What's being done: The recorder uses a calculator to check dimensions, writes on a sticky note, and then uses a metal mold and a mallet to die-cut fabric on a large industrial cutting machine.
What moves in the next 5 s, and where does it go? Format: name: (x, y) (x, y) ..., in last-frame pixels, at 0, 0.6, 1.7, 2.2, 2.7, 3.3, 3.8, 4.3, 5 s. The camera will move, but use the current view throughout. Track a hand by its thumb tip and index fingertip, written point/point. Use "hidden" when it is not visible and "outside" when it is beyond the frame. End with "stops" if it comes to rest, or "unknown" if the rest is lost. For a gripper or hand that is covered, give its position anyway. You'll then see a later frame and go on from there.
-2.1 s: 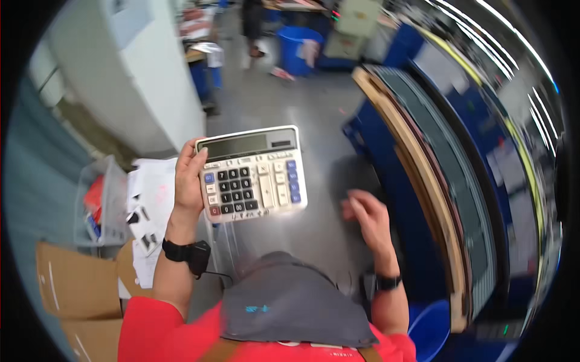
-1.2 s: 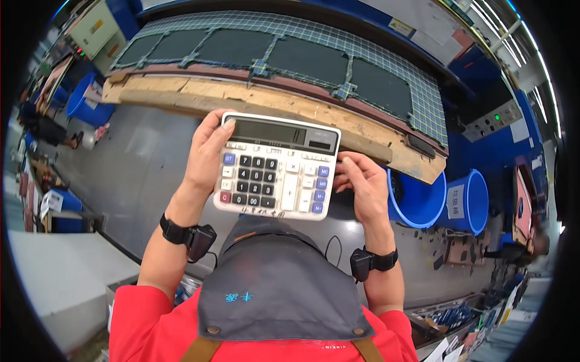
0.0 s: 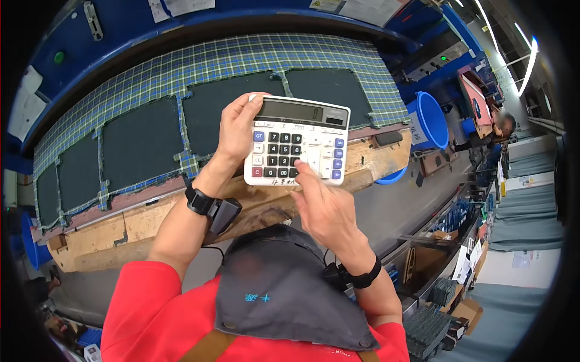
white desktop calculator: (297, 141) (295, 141) (295, 135) (299, 141) (299, 143) (298, 144) (296, 139) (297, 137) (319, 177)
right hand: (299, 193)/(304, 180) (279, 181)/(280, 162) (288, 195)/(289, 179) (273, 189)/(277, 170) (339, 186)/(343, 172) (356, 177)/(346, 170) (353, 170)/(334, 166) (357, 163)/(336, 158) (376, 220)/(359, 213)

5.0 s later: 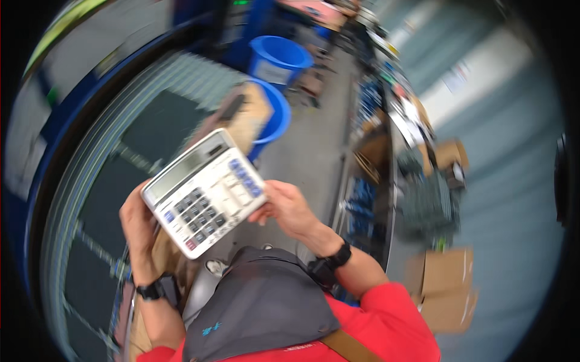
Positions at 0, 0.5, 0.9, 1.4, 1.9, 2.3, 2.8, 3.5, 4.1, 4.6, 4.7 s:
white desktop calculator: (205, 193) (364, 211) (413, 273) (408, 338) (425, 361) outside outside outside hidden hidden hidden
left hand: (137, 189)/(153, 181) (187, 178)/(188, 176) (316, 222)/(311, 224) (287, 236)/(283, 238) (322, 249)/(316, 250) (340, 265)/(334, 267) (341, 273)/(334, 271) (311, 274)/(306, 274) (314, 270)/(310, 268) (317, 236)/(319, 239) (321, 222)/(322, 225)
right hand: (268, 185)/(252, 191) (402, 241)/(390, 239) (422, 300)/(416, 294) (402, 359)/(400, 354) outside outside outside (377, 330)/(363, 327) (324, 294)/(319, 290) (321, 241)/(317, 244) (336, 226)/(330, 227)

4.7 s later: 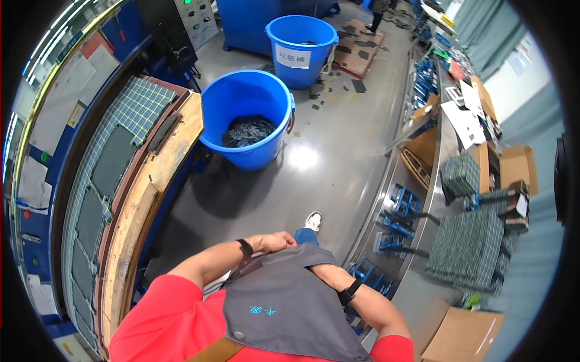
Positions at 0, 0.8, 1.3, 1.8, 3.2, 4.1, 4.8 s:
black marker pen: hidden hidden (409, 92) (425, 75) (410, 37) hidden (423, 67)
left hand: (298, 250)/(298, 254) (327, 153)/(328, 154) (298, 117)/(299, 119) (322, 84)/(322, 87) (352, 59)/(352, 62) (347, 60)/(347, 63) (375, 56)/(374, 58)
right hand: (301, 265)/(301, 261) (353, 161)/(349, 163) (412, 89)/(406, 91) (428, 73)/(424, 74) (409, 34)/(409, 37) (416, 67)/(416, 69) (421, 64)/(422, 67)

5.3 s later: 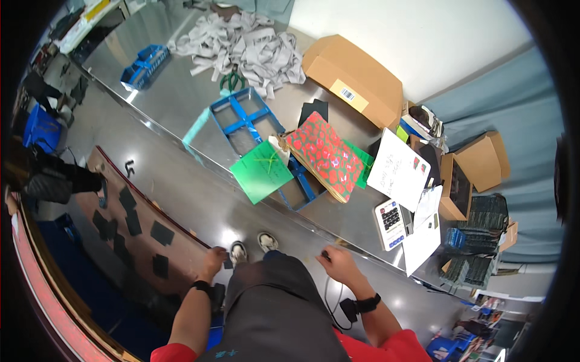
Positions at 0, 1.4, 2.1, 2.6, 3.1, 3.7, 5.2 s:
black marker pen: (326, 256) (369, 314) (389, 302) (396, 293) (393, 297) (388, 303) (416, 349)
white paper sheets with red swatches and handwriting: (399, 170) (399, 170) (413, 222) (404, 186) stops
lime green sticky note: (401, 134) (401, 134) (401, 134) (401, 134) (395, 137) (432, 131) (421, 340)
left hand: (224, 254)/(225, 253) (359, 158)/(351, 146) (376, 217)/(383, 216) (375, 191)/(373, 185) (394, 128)/(391, 127) (430, 125)/(430, 129) (424, 340)/(424, 338)
right hand: (318, 260)/(325, 258) (365, 313)/(367, 314) (387, 299)/(387, 300) (393, 290)/(393, 293) (381, 302)/(381, 305) (385, 298)/(386, 301) (426, 341)/(422, 339)

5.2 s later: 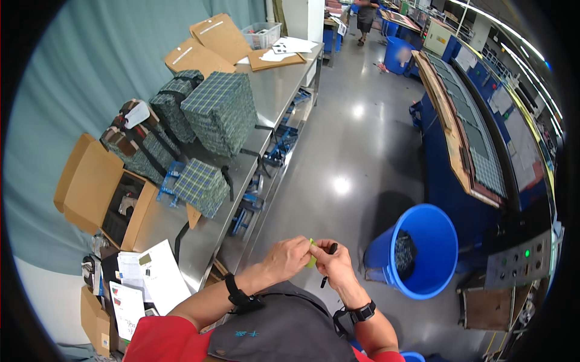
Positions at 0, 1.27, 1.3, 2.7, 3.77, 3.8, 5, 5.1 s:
black marker pen: (328, 264) (402, 118) (405, 117) (481, 148) (474, 142) (474, 143) (471, 146) (470, 147)
lime green sticky note: (311, 254) (392, 114) (397, 115) (473, 141) stops
left hand: (311, 251)/(305, 251) (395, 104)/(398, 104) (399, 104)/(402, 105) (471, 132)/(474, 134) (466, 136)/(468, 137) (466, 136)/(467, 137) (468, 140)/(473, 141) (467, 141)/(473, 142)
right hand: (312, 246)/(314, 246) (398, 115)/(398, 117) (401, 115)/(401, 117) (498, 157)/(488, 150) (474, 141)/(474, 143) (474, 141)/(473, 143) (472, 145)/(471, 147) (471, 145)/(471, 147)

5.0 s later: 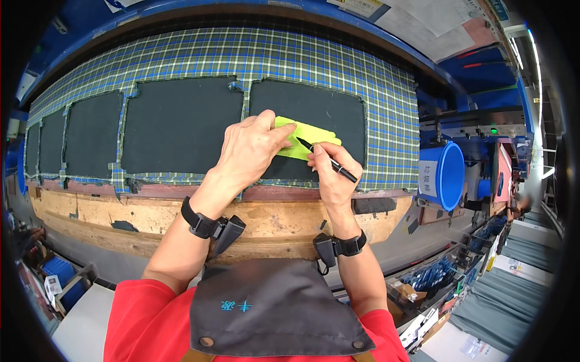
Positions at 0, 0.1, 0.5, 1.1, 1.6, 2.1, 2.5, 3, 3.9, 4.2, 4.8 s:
left hand: (286, 143)/(292, 126) (287, 146)/(295, 127) (286, 149)/(296, 131) (288, 149)/(296, 130) (288, 149)/(297, 129) (288, 150)/(297, 130) (288, 149)/(297, 129) (289, 151)/(299, 131) (295, 148)/(305, 130) stops

